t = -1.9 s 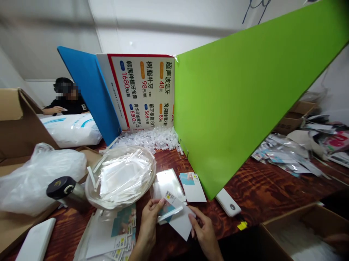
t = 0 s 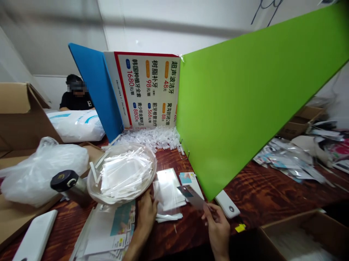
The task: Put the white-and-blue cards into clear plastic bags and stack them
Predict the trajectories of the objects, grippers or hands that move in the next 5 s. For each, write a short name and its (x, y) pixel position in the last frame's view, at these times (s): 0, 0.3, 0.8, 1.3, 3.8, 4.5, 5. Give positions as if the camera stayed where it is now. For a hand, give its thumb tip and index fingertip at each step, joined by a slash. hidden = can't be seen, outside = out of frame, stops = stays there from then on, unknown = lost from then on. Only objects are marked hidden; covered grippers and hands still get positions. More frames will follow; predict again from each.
white-and-blue card: (193, 197) (187, 243) (175, 220) (170, 207) (112, 225) stops
clear plastic bag: (164, 193) (157, 201) (165, 204) (167, 204) (110, 226) stops
white-and-blue card: hidden (192, 186) (192, 186) (192, 186) (190, 191) (179, 220) (173, 207)
clear plastic bag: hidden hidden hidden hidden (166, 190) (167, 204) (170, 204)
left hand: (157, 199)/(154, 189) (154, 196)/(155, 196) (162, 201)/(163, 203) (162, 203)/(164, 202) (156, 198)/(155, 192) (163, 197)/(163, 200) (168, 204)/(168, 201)
right hand: (206, 206)/(205, 205) (195, 227)/(193, 231) (186, 211)/(184, 211) (180, 212)/(181, 205) (199, 199)/(201, 200) (191, 212)/(188, 213) (187, 210)/(186, 209)

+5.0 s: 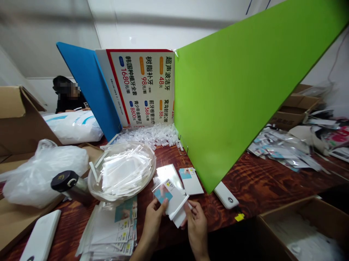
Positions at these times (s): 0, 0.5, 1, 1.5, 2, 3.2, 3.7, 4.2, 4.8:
white-and-blue card: (172, 202) (165, 203) (120, 244) (117, 221) (117, 221) (117, 221) (117, 221) (117, 221) hidden
clear plastic bag: (170, 199) (165, 205) (118, 246) (115, 223) (115, 223) (115, 223) (115, 223) (115, 223) hidden
white-and-blue card: (191, 181) (191, 181) (191, 181) (190, 181) (192, 215) (178, 214) (169, 209) (164, 213) (118, 221)
clear plastic bag: hidden hidden (166, 188) (166, 188) (161, 194) (161, 202) (164, 204) (164, 216) (116, 222)
left hand: (167, 199)/(168, 196) (166, 215)/(169, 209) (105, 240)/(111, 228) (148, 207)/(144, 199) (158, 196)/(155, 197) (160, 195)/(158, 194) (164, 202)/(164, 195) (166, 225)/(169, 218) (109, 213)/(113, 207)
right hand: (186, 204)/(186, 203) (172, 224)/(177, 209) (196, 191)/(200, 187) (197, 190)/(202, 189) (205, 208)/(205, 205) (191, 207)/(191, 207) (179, 223)/(181, 200) (171, 240)/(177, 205) (197, 190)/(201, 191)

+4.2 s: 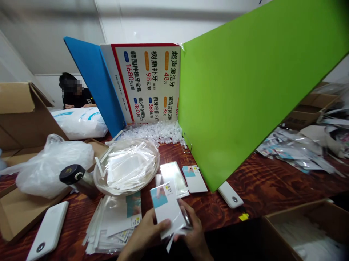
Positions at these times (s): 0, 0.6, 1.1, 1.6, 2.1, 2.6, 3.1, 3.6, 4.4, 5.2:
white-and-blue card: (167, 209) (122, 213) (122, 211) (122, 211) (122, 211) (122, 211) hidden hidden hidden hidden
clear plastic bag: (168, 212) (121, 215) (120, 213) (120, 213) (120, 213) (120, 213) hidden hidden hidden hidden
white-and-blue card: (194, 179) (194, 179) (199, 186) (178, 219) (174, 191) (156, 203) (123, 216) (121, 212) stops
clear plastic bag: hidden (168, 188) (163, 188) (164, 190) (176, 195) (156, 209) (121, 216) (119, 213) stops
white-and-blue card: hidden hidden hidden (194, 179) (194, 179) (194, 179) (194, 179) (196, 190) (183, 205) (162, 199)
clear plastic bag: hidden hidden hidden hidden hidden hidden (165, 189) (160, 193) (168, 192) (163, 204)
left hand: (170, 220)/(172, 213) (114, 206)/(118, 201) (163, 195)/(157, 187) (164, 188)/(163, 192) (179, 202)/(180, 199) (155, 220)/(157, 205) (103, 210)/(110, 201) (161, 195)/(156, 191) (166, 191)/(163, 190) (158, 215)/(161, 201)
right hand: (174, 235)/(180, 201) (200, 188)/(204, 188) (213, 196)/(212, 195) (191, 210)/(190, 211) (185, 206)/(187, 199) (182, 212)/(181, 199) (199, 188)/(205, 188) (211, 197)/(211, 196) (196, 203)/(195, 205) (176, 217)/(176, 204)

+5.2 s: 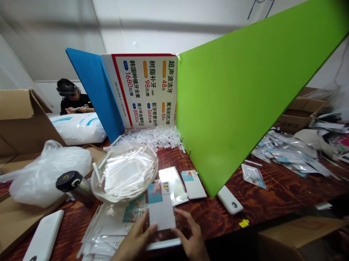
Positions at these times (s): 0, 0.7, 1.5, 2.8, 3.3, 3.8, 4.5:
white-and-blue card: (161, 206) (122, 217) (122, 217) (122, 217) hidden hidden hidden
clear plastic bag: (161, 211) (120, 218) (120, 218) (120, 218) hidden hidden hidden
white-and-blue card: (194, 184) (194, 184) (184, 219) (164, 208) (121, 219) (123, 217) (123, 217)
clear plastic bag: hidden (163, 197) (160, 204) (166, 215) (120, 221) (122, 218) (122, 218)
white-and-blue card: hidden hidden (193, 184) (193, 184) (193, 184) (193, 184) (186, 217)
left hand: (156, 222)/(159, 208) (146, 207)/(144, 199) (167, 196)/(166, 201) (167, 230)/(168, 213) (110, 214)/(111, 209) (169, 189)/(160, 174) (172, 189)/(167, 188)
right hand: (175, 224)/(175, 211) (198, 193)/(204, 192) (198, 213)/(197, 213) (178, 228)/(179, 206) (199, 193)/(205, 193) (205, 194)/(206, 196) (201, 209)/(197, 207)

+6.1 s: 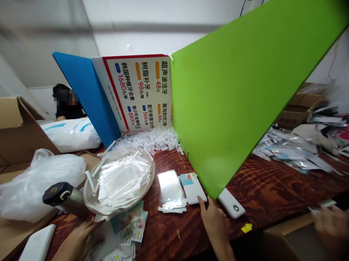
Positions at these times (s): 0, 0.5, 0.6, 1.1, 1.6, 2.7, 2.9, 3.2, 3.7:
white-and-blue card: (193, 188) (192, 187) (192, 194) (183, 231) (178, 230) (152, 233) (116, 250) (117, 234) (111, 233)
clear plastic bag: (171, 191) (171, 191) (171, 191) (164, 196) (161, 199) (152, 236) (113, 252) (115, 236) (108, 234)
left hand: (101, 236)/(102, 227) (170, 199)/(163, 191) (169, 196)/(163, 188) (165, 195)/(160, 195) (160, 195)/(158, 196) (149, 249)/(152, 230) (107, 240)/(105, 238) (116, 231)/(122, 223) (163, 192)/(161, 191)
right hand: (201, 197)/(207, 197) (200, 197)/(203, 197) (206, 202)/(206, 203) (196, 218)/(197, 223) (189, 215)/(190, 219) (193, 216)/(190, 208) (201, 198)/(205, 196) (198, 197)/(203, 194) (206, 201)/(208, 201)

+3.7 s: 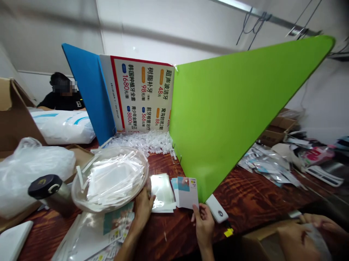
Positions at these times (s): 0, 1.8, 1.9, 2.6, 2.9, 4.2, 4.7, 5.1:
white-and-blue card: (188, 193) (172, 218) (173, 214) (118, 231) (93, 238) (94, 232) stops
clear plastic bag: (161, 192) (161, 207) (167, 206) (116, 228) (90, 240) (91, 233) stops
white-and-blue card: hidden (183, 192) (183, 192) (183, 192) (183, 192) (177, 230) (170, 213) (172, 230)
clear plastic bag: hidden hidden hidden (163, 192) (163, 192) (161, 194) (163, 207) (158, 208)
left hand: (155, 194)/(153, 192) (159, 201)/(159, 201) (163, 204)/(163, 201) unknown
right hand: (195, 205)/(197, 205) (186, 215)/(184, 214) (187, 214)/(185, 213) (175, 219)/(174, 205) (189, 198)/(192, 197) (190, 222)/(189, 228) (185, 214)/(183, 216) (187, 222)/(184, 225)

